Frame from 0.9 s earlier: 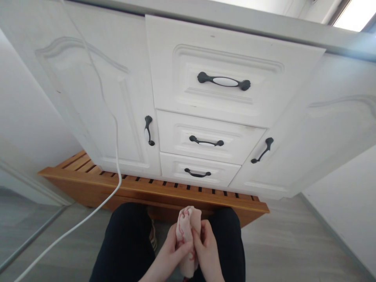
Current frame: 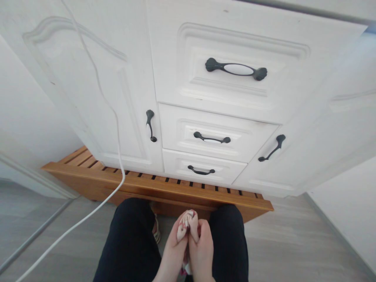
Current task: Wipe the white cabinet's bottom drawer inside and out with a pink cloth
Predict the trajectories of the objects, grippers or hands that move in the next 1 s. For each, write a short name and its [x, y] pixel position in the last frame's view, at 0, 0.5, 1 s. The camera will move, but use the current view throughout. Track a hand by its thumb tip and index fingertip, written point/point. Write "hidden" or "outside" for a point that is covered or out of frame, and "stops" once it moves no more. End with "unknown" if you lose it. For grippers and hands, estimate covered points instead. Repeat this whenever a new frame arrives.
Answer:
pink cloth: [188, 231] [176, 217] [190, 228]
left hand: [190, 230]/[187, 213] [182, 215]/[179, 207] [180, 210]/[183, 208]
right hand: [191, 227]/[191, 231] [185, 244]/[176, 230] [200, 237]/[196, 228]

